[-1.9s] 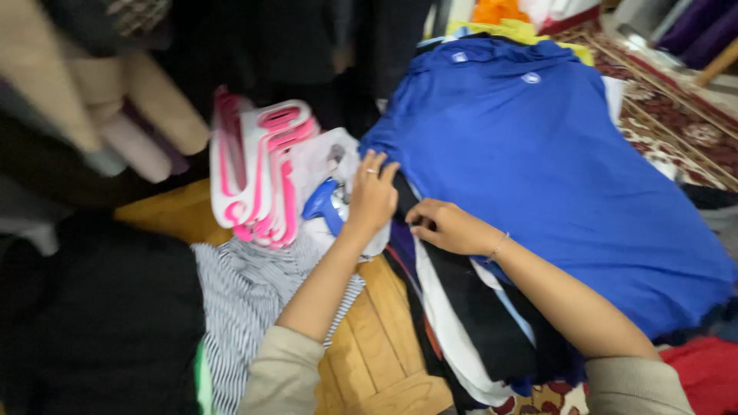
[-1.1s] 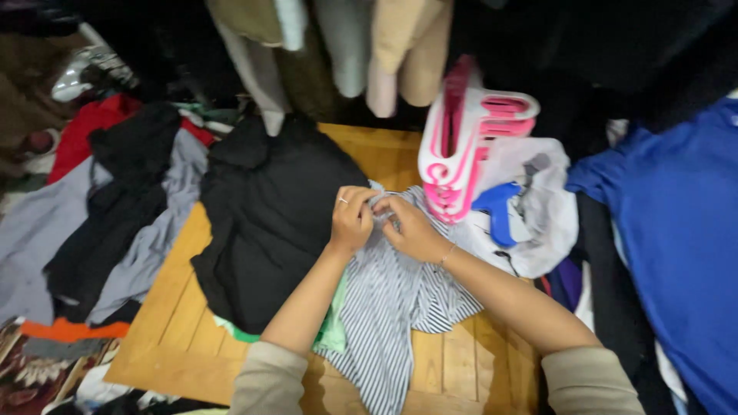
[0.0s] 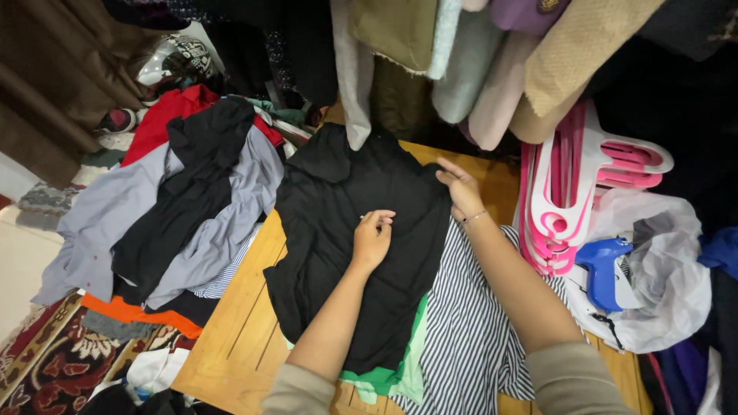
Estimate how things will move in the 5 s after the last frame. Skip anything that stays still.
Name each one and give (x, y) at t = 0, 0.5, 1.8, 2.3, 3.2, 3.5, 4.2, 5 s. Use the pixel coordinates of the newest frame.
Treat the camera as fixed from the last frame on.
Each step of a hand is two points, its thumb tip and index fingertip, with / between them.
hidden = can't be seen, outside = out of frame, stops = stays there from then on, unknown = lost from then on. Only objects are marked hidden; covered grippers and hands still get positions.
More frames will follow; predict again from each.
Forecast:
black T-shirt: (357, 236) (354, 241) (355, 253) (354, 253) (360, 253) (360, 253) (360, 251) (368, 262)
left hand: (385, 224)/(393, 215) (415, 235)/(398, 197) (400, 228)/(384, 209) (403, 227)/(389, 212) (403, 224)/(404, 211) (401, 222)/(403, 211) (398, 218)/(401, 211) (385, 212)/(384, 203)
right hand: (434, 172)/(439, 159) (418, 207)/(410, 191) (396, 209)/(394, 206) (396, 199)/(396, 197) (445, 187)/(453, 182) (453, 192)/(449, 185) (480, 167)/(482, 165) (389, 226)/(383, 243)

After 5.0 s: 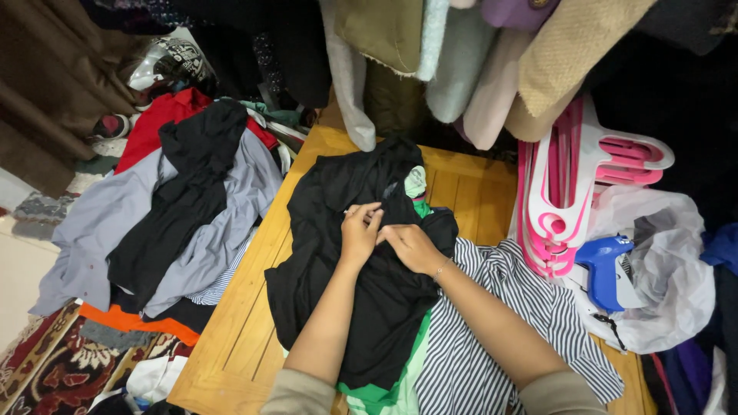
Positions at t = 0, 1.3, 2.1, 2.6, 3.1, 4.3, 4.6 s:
black T-shirt: (363, 265) (363, 265) (361, 271) (360, 272) (358, 276) (363, 276) (370, 282)
left hand: (380, 212)/(379, 204) (358, 195)/(357, 191) (292, 200)/(315, 189) (288, 201)/(269, 218) (278, 220)/(275, 218) (288, 205)/(293, 179) (356, 216)/(350, 217)
right hand: (384, 228)/(378, 245) (395, 224)/(385, 199) (401, 224)/(397, 199) (421, 214)/(414, 186) (427, 211)/(416, 188) (426, 248)/(413, 234) (431, 310)/(427, 277)

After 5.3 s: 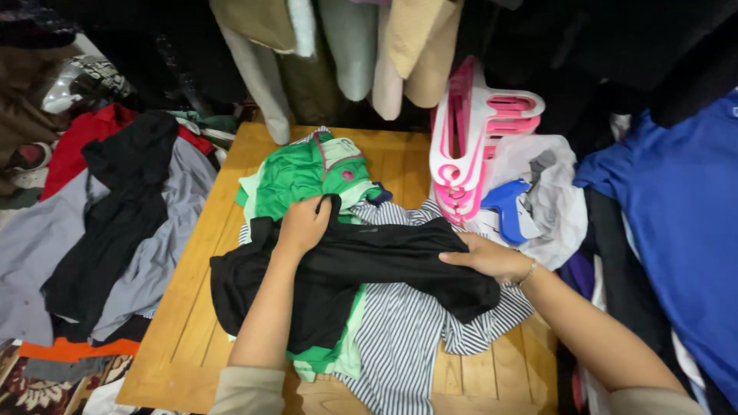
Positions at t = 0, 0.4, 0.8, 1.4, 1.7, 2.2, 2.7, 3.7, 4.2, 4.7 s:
black T-shirt: (352, 263) (422, 278) (453, 289) (457, 290) (455, 287) (452, 293) (454, 291) (460, 295) stops
left hand: (327, 199)/(325, 212) (393, 206)/(391, 216) (426, 227)/(428, 207) (402, 223)/(416, 223) (400, 226)/(405, 223) (408, 222)/(422, 223) (408, 229)/(419, 204) (457, 233)/(465, 225) (510, 216)/(529, 187) (508, 218)/(524, 193)
right hand: (437, 255)/(429, 248) (543, 271)/(526, 259) (562, 260)/(553, 253) (569, 237)/(563, 238) (572, 228)/(565, 225) (565, 256)/(533, 243) (558, 257)/(544, 253) (540, 236)/(538, 227) (512, 238)/(536, 213) (526, 215)/(536, 218)

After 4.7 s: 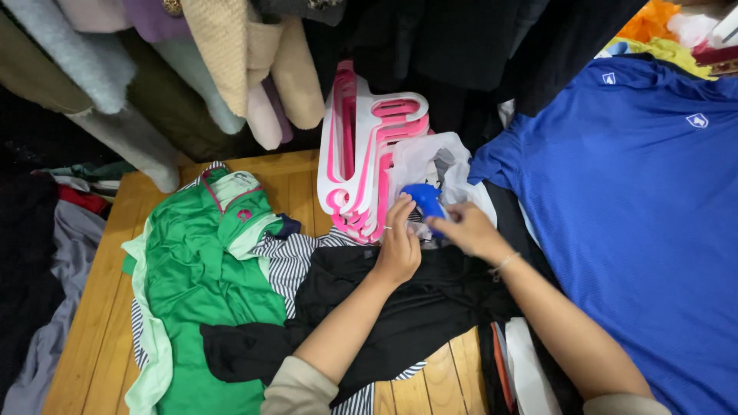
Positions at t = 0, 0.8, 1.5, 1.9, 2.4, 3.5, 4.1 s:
blue tagging gun: (426, 202) (479, 193) (464, 213) (456, 218) (452, 236) (433, 259) (432, 262)
black-and-white striped tag: hidden hidden (417, 223) (421, 231) (424, 250) (407, 271) (406, 274)
left hand: (406, 230)/(414, 202) (421, 236)/(426, 218) (407, 218)/(412, 211) (413, 223)/(415, 215) (404, 238)/(409, 230) (377, 270)/(373, 260) (377, 266)/(380, 261)
right hand: (426, 221)/(441, 218) (465, 208)/(449, 197) (446, 223)/(442, 221) (436, 230)/(435, 221) (434, 249)/(430, 236) (413, 274)/(416, 260) (418, 279)/(418, 263)

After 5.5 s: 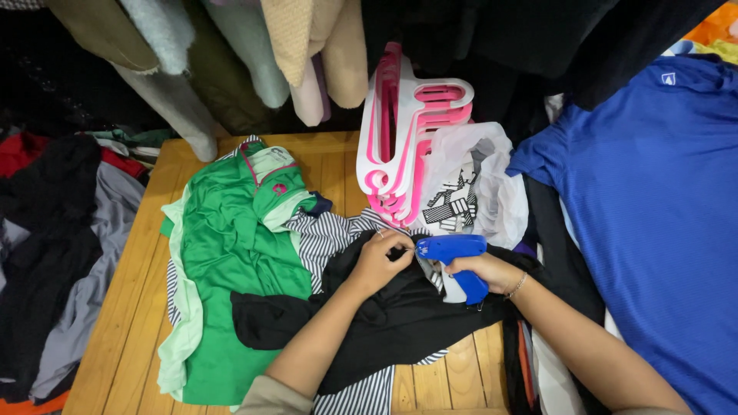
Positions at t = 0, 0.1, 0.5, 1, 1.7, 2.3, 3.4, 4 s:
blue tagging gun: (455, 256) (456, 256) (455, 258) (453, 261) (458, 250) (496, 216) (443, 207) (438, 213)
black-and-white striped tag: (428, 272) (427, 273) (424, 274) (422, 275) (424, 269) (418, 263) stops
left hand: (414, 253)/(413, 247) (411, 249)/(413, 246) (412, 248)/(415, 248) (411, 250)/(414, 250) (411, 248)/(415, 245) (404, 246)/(408, 242) (365, 224)/(355, 220) (371, 233)/(360, 233)
right hand: (443, 269)/(441, 256) (428, 269)/(429, 258) (426, 269)/(430, 276) (430, 267)/(441, 282) (439, 261)/(450, 274) (478, 212)/(470, 232) (451, 224)/(463, 203) (461, 265)/(468, 248)

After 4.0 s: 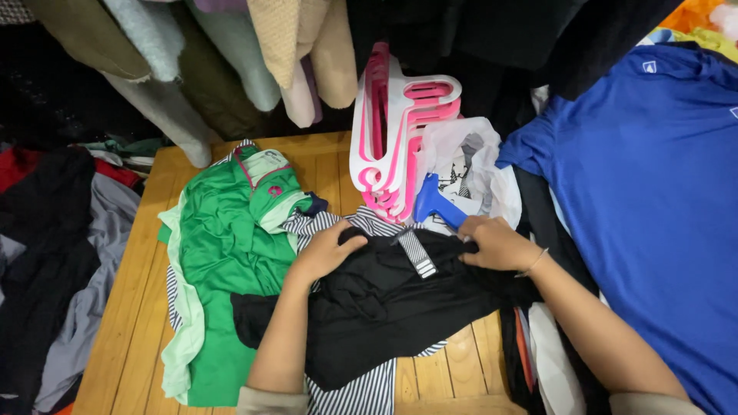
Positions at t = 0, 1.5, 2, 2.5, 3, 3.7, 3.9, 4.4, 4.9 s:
black T-shirt: (392, 302) (571, 310) outside (715, 288) (710, 266) (710, 200) (703, 179) (684, 165) (663, 170)
black-and-white striped tag: (416, 254) hidden hidden hidden hidden (719, 82) (726, 48) (667, 51) (659, 45)
left hand: (368, 231)/(357, 231) (576, 302)/(578, 284) outside (713, 204)/(704, 219) (633, 157)/(651, 151) (631, 98)/(632, 79) (634, 81)/(630, 52) (597, 85)/(595, 47) (583, 90)/(582, 62)
right hand: (457, 258)/(463, 242) (674, 217)/(647, 227) outside outside outside outside outside (720, 81)/outside (719, 78)/outside

